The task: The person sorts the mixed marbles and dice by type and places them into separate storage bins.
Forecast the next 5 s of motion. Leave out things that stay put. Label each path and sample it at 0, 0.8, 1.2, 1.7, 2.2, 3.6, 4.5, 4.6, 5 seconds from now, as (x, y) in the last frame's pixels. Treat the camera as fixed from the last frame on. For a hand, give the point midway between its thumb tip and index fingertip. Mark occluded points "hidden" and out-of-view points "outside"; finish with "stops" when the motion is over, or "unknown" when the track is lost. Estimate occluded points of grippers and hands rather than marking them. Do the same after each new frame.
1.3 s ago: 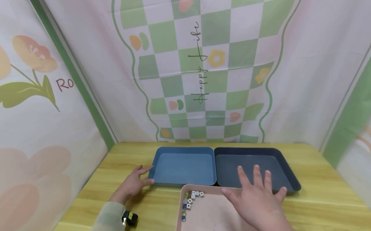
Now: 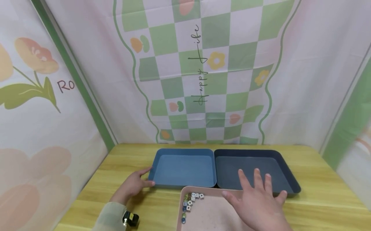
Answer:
right hand: (239, 180) (232, 182) (237, 174) (230, 178) (215, 186) (194, 217) (193, 222) stops

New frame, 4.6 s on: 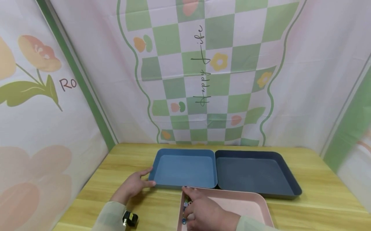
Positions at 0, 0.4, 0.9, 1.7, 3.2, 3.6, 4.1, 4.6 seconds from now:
blue glass marble: (184, 222) (184, 222) (184, 222) hidden hidden hidden (197, 188) (226, 162)
right hand: (193, 223) (192, 225) (190, 225) (189, 227) (190, 224) (192, 216) (205, 189) (232, 163)

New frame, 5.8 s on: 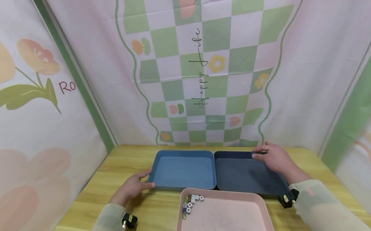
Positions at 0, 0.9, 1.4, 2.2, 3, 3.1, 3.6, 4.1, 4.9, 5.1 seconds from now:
blue glass marble: (253, 153) (248, 168) stops
right hand: (260, 155) (261, 151) (262, 151) (262, 150) (249, 151) (242, 152) (216, 165) (199, 181) (191, 198) (191, 202)

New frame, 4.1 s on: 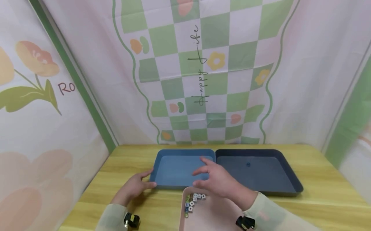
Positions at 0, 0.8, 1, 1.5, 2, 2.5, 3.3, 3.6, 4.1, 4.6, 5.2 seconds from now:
right hand: (200, 180) (193, 197) (192, 201) (192, 212) (192, 215) (193, 217) stops

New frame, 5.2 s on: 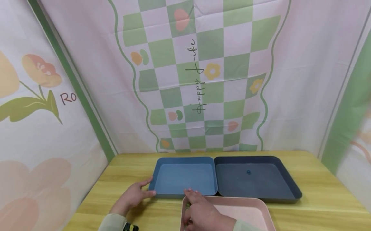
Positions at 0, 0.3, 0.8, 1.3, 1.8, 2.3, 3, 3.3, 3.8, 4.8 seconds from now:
clear greenish glass marble: hidden hidden hidden hidden hidden hidden hidden (186, 219) (192, 202) (214, 176)
right hand: (193, 228) (193, 228) (193, 228) (192, 227) (192, 226) (193, 223) (193, 220) (195, 215) (199, 202) (221, 175)

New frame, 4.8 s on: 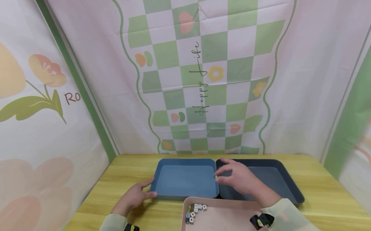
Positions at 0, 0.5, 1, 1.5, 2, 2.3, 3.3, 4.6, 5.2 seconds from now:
clear greenish glass marble: (216, 178) (229, 169) (238, 163) (245, 162) (248, 163) (249, 164) (246, 174) (246, 174) hidden
right hand: (223, 177) (234, 168) (244, 163) (251, 162) (255, 162) (256, 163) (256, 159) (243, 159) (217, 169)

